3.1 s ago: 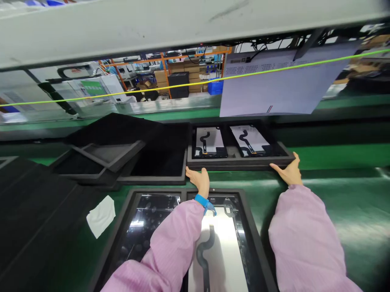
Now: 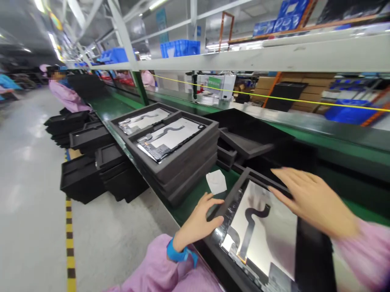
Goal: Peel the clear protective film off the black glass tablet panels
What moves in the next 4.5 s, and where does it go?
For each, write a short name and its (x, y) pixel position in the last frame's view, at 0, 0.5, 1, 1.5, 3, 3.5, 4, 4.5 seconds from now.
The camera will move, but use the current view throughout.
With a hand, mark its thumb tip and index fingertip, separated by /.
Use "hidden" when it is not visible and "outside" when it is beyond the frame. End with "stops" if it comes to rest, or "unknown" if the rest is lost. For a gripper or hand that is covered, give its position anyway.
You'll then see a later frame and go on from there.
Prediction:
black foam tray: (245, 142) (227, 116) (181, 122) (166, 130) (161, 138) (160, 136) (162, 133) (160, 128)
left hand: (221, 221)/(224, 205) (171, 170)/(158, 159) (143, 173)/(136, 154) unknown
right hand: (261, 179)/(261, 167) (244, 125)/(250, 133) (145, 142)/(153, 145) (145, 161)/(152, 165) (173, 182)/(155, 169) (174, 181)/(155, 168) (254, 197)/(245, 183) (271, 199)/(267, 191)

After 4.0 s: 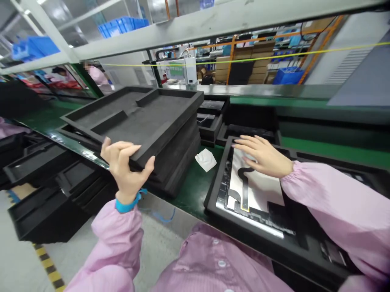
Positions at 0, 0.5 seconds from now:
right hand: (242, 157)/(231, 148) (255, 154)/(250, 150)

